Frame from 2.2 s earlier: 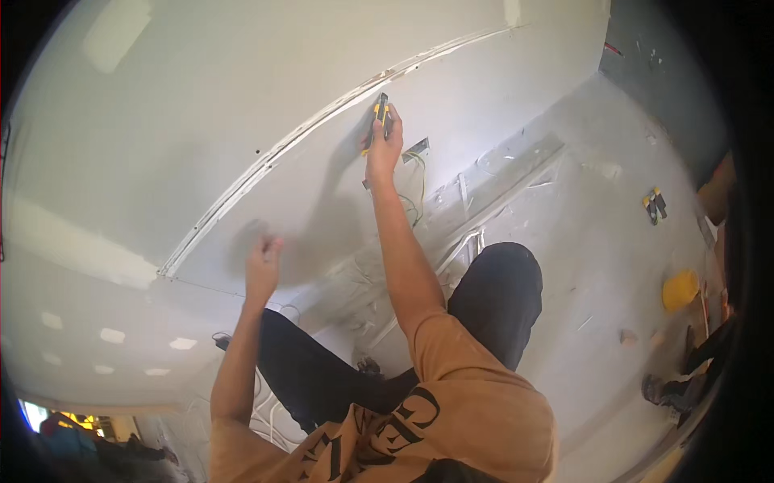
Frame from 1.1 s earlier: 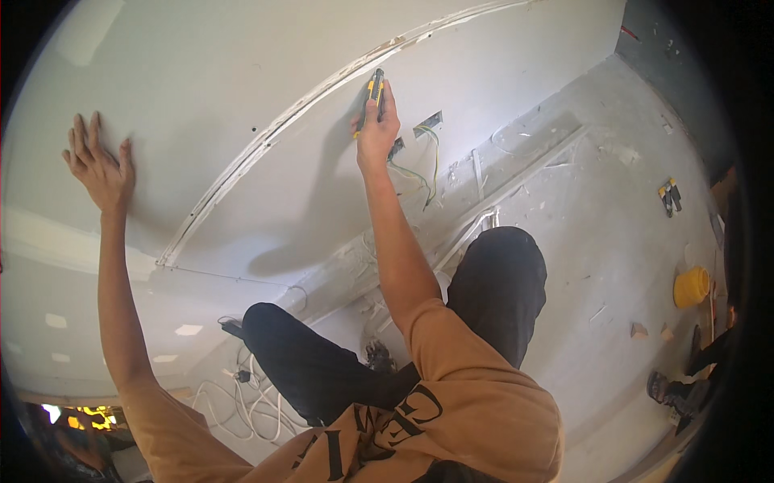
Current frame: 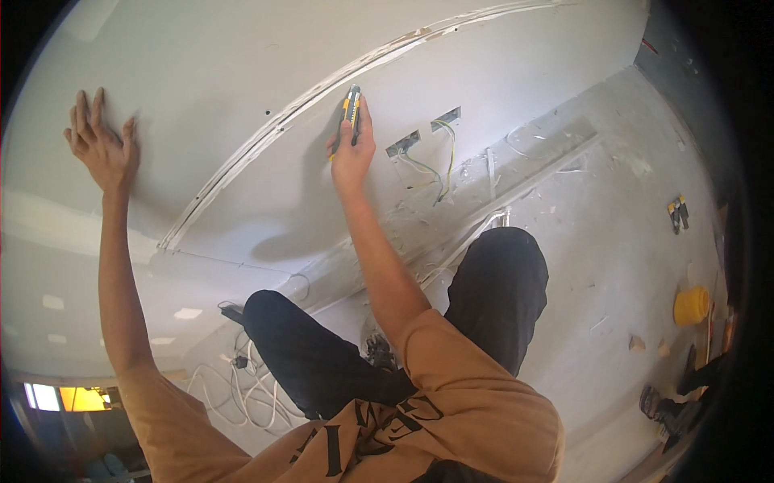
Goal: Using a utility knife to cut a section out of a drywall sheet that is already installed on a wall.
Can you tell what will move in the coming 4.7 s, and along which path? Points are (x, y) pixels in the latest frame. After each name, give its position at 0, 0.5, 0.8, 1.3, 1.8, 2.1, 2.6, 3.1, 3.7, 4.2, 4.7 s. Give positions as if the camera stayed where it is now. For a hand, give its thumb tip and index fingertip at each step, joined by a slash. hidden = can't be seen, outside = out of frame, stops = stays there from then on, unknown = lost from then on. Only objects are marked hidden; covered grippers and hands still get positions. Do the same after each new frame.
yellow and black utility knife: (352, 112) (327, 128) (320, 133) (287, 190) (330, 126) (308, 144) (316, 149) (313, 147) (285, 185) (368, 3) (508, 59)
left hand: (132, 111)/(102, 88) (134, 114)/(101, 90) (133, 112)/(102, 87) (134, 113)/(105, 87) (134, 112)/(103, 88) (135, 111)/(103, 87) (133, 112)/(103, 87) (133, 115)/(103, 89) (141, 124)/(123, 105) (263, 129)/(267, 115) (283, 139)/(289, 127)
right hand: (344, 121)/(359, 99) (319, 140)/(333, 115) (316, 144)/(333, 119) (283, 205)/(291, 182) (320, 141)/(344, 112) (301, 159)/(319, 130) (312, 160)/(326, 134) (308, 157)/(323, 131) (277, 205)/(289, 180) (365, 28)/outside (501, 72)/(503, 52)

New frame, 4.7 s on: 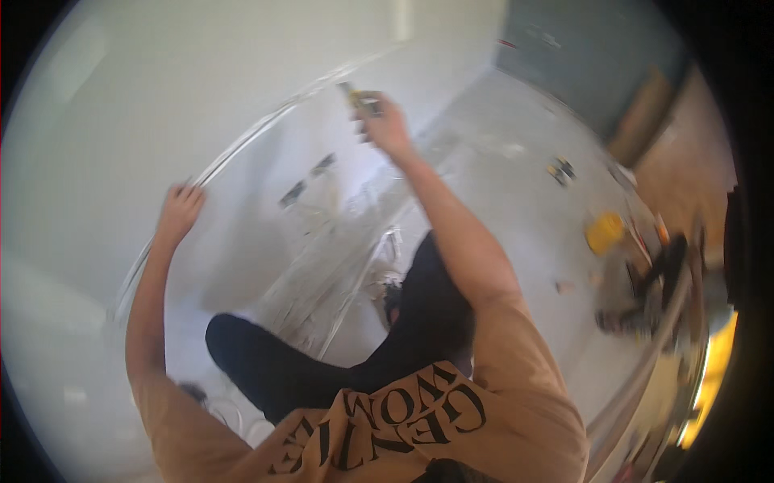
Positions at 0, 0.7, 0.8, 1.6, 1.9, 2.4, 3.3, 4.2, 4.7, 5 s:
yellow and black utility knife: (359, 101) (349, 104) (337, 107) (307, 128) (314, 155) (340, 155) hidden hidden hidden hidden
left hand: (194, 206)/(198, 195) (265, 233)/(268, 220) (245, 194)/(244, 179) (334, 265)/(328, 261) (312, 234)/(309, 225) (291, 219)/(293, 216) (400, 411)/(393, 425) (432, 377)/(425, 389) (433, 339)/(432, 353) (432, 333)/(431, 345)
right hand: (355, 113)/(356, 97) (322, 115)/(321, 104) (335, 113)/(332, 103) (314, 141)/(303, 122) (324, 169)/(312, 154) (348, 168)/(340, 155) (462, 410)/(462, 419) (482, 359)/(489, 365) (495, 276)/(500, 276) (489, 276)/(492, 273)

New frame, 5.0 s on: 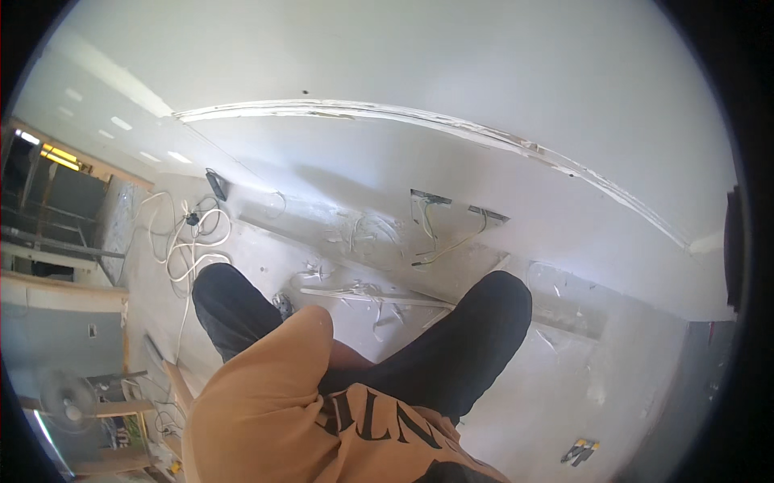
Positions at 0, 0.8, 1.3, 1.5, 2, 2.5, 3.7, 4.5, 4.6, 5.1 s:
yellow and black utility knife: hidden (445, 142) (344, 97) (344, 97) (344, 97) (347, 97) (376, 99) (349, 95) stops
left hand: (373, 381)/(364, 380) (379, 156)/(374, 161) (334, 109)/(328, 100) (333, 107)/(326, 102) (334, 111)/(328, 108) (331, 122)/(314, 106) (340, 110)/(337, 106) (341, 117)/(332, 114) stops
right hand: (445, 422)/(453, 421) (478, 165)/(444, 130) (376, 102)/(340, 93) (375, 102)/(343, 94) (374, 94)/(343, 90) (381, 97)/(344, 90) (424, 95)/(370, 91) (373, 92)/(340, 92) stops

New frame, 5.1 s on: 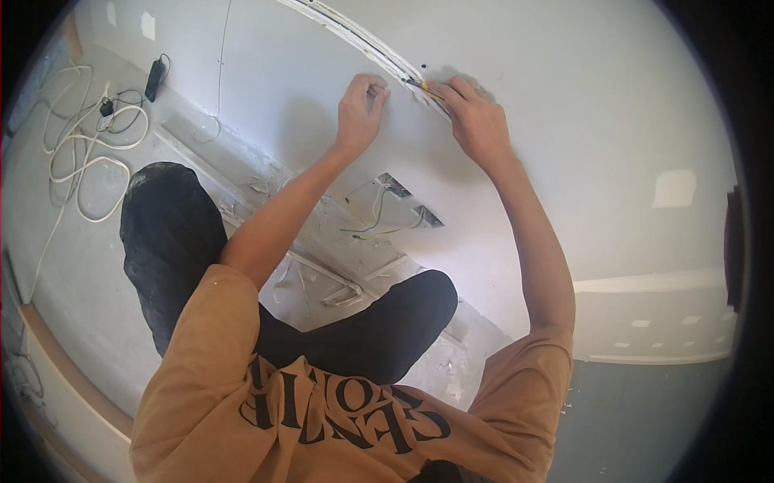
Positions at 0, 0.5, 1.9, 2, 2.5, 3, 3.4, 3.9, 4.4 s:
yellow and black utility knife: (429, 91) (426, 89) (433, 93) (432, 95) (508, 127) (422, 179) (420, 174) (424, 185) (435, 181)
left hand: (387, 93)/(382, 85) (383, 86)/(380, 82) (374, 84)/(375, 81) (376, 86)/(377, 83) (408, 94)/(395, 91) (363, 69)/(358, 72) (390, 78)/(380, 73) (384, 75)/(376, 77) (410, 117)/(407, 114)
right hand: (454, 104)/(433, 86) (452, 103)/(432, 84) (453, 107)/(435, 86) (450, 110)/(431, 90) (512, 143)/(515, 117) (420, 188)/(431, 170) (418, 180)/(428, 164) (420, 193)/(430, 178) (431, 191)/(443, 176)

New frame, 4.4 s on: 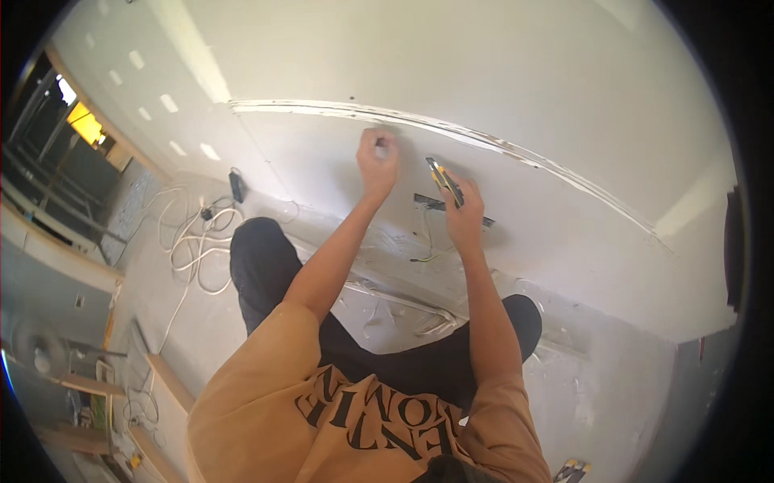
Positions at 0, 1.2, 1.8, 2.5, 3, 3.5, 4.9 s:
yellow and black utility knife: (445, 181) (394, 154) (396, 145) (405, 145) (410, 146) (429, 154) (462, 163)
left hand: (392, 139)/(389, 138) (386, 142)/(390, 148) (385, 139)/(390, 138) (397, 138)/(399, 139) (403, 139)/(403, 141) (421, 144)/(419, 149) (453, 150)/(460, 158)
right hand: (448, 192)/(450, 172) (385, 168)/(397, 143) (393, 155)/(398, 135) (397, 152)/(405, 133) (402, 153)/(412, 137) (421, 158)/(431, 141) (456, 171)/(466, 155)

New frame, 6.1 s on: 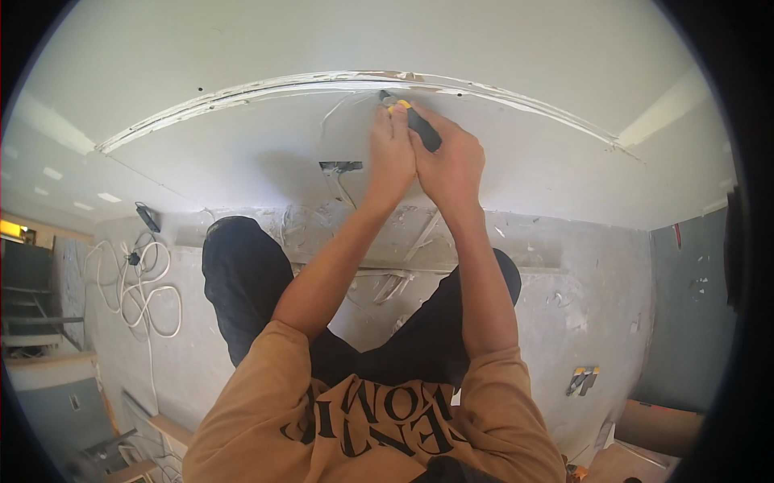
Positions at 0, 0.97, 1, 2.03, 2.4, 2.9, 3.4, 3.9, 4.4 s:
yellow and black utility knife: (415, 120) (415, 120) (417, 120) (512, 116) (490, 97) (486, 103) (395, 90) (257, 85) (254, 86)
left hand: (396, 103)/(407, 116) (400, 103)/(404, 113) (403, 102)/(405, 113) (410, 95)/(404, 78) (416, 104)/(430, 91) (344, 121)/(332, 111) (371, 200)/(374, 198) (265, 100)/(254, 103) (305, 126)/(298, 125)
right hand: (411, 133)/(418, 108) (410, 131)/(414, 104) (413, 132)/(417, 104) (500, 121)/(509, 106) (490, 105)/(487, 93) (470, 106)/(476, 93) (406, 99)/(396, 67) (284, 71)/(252, 75) (283, 72)/(246, 81)

